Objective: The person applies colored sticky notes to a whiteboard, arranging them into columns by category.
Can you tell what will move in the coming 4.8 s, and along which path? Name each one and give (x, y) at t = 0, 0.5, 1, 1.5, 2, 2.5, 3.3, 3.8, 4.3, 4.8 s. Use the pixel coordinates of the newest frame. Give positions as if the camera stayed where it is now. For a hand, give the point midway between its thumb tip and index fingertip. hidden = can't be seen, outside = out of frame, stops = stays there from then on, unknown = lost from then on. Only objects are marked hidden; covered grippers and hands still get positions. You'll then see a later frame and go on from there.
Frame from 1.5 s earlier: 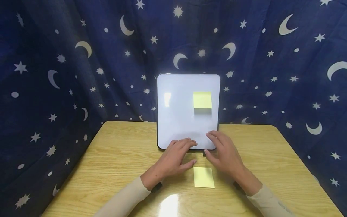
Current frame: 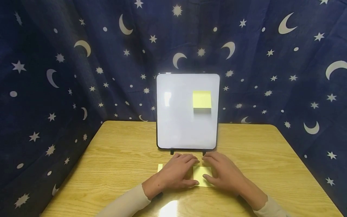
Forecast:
left hand: (200, 173) (201, 177) (200, 179) (201, 178) (202, 178) (201, 177) (200, 176) (203, 189) (205, 196) (205, 194)
right hand: (205, 169) (205, 177) (205, 179) (205, 179) (205, 177) (204, 177) (209, 179) (210, 177) (208, 174) (207, 174)

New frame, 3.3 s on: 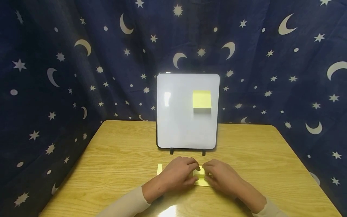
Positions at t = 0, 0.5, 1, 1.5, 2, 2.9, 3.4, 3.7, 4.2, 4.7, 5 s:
square yellow sticky note: (202, 172) (202, 171) (201, 171) (201, 171) (201, 170) (201, 168) (201, 167) (202, 165) (202, 163) stops
left hand: (200, 176) (203, 189) (204, 195) stops
right hand: (209, 179) (209, 176) (208, 174) (207, 174) (207, 173) (208, 169) (208, 167) (208, 166) (208, 164) stops

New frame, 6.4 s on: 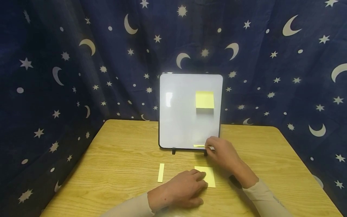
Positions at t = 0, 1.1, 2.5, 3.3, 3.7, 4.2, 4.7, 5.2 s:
square yellow sticky note: (203, 146) (204, 137) (204, 130) stops
left hand: (205, 195) (197, 161) (159, 124) stops
right hand: (211, 150) (212, 140) (209, 133) (208, 129) (208, 129) (208, 130) (208, 131) (205, 133)

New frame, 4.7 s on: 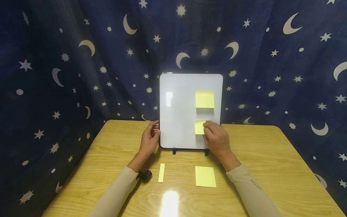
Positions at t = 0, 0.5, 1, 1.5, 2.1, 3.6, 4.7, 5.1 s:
left hand: (160, 126) (160, 126) (160, 125) (175, 128) (198, 132) (202, 131) (196, 131) (194, 131)

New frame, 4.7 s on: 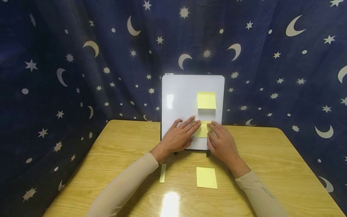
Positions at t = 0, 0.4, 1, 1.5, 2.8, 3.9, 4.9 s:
left hand: (198, 132) (196, 132) (196, 132) (196, 133) (187, 139) (168, 153) (160, 169)

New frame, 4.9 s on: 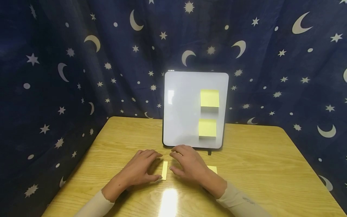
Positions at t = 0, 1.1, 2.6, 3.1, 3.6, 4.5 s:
right hand: (172, 162) (166, 179) (166, 181) (170, 179) (168, 177) (167, 177)

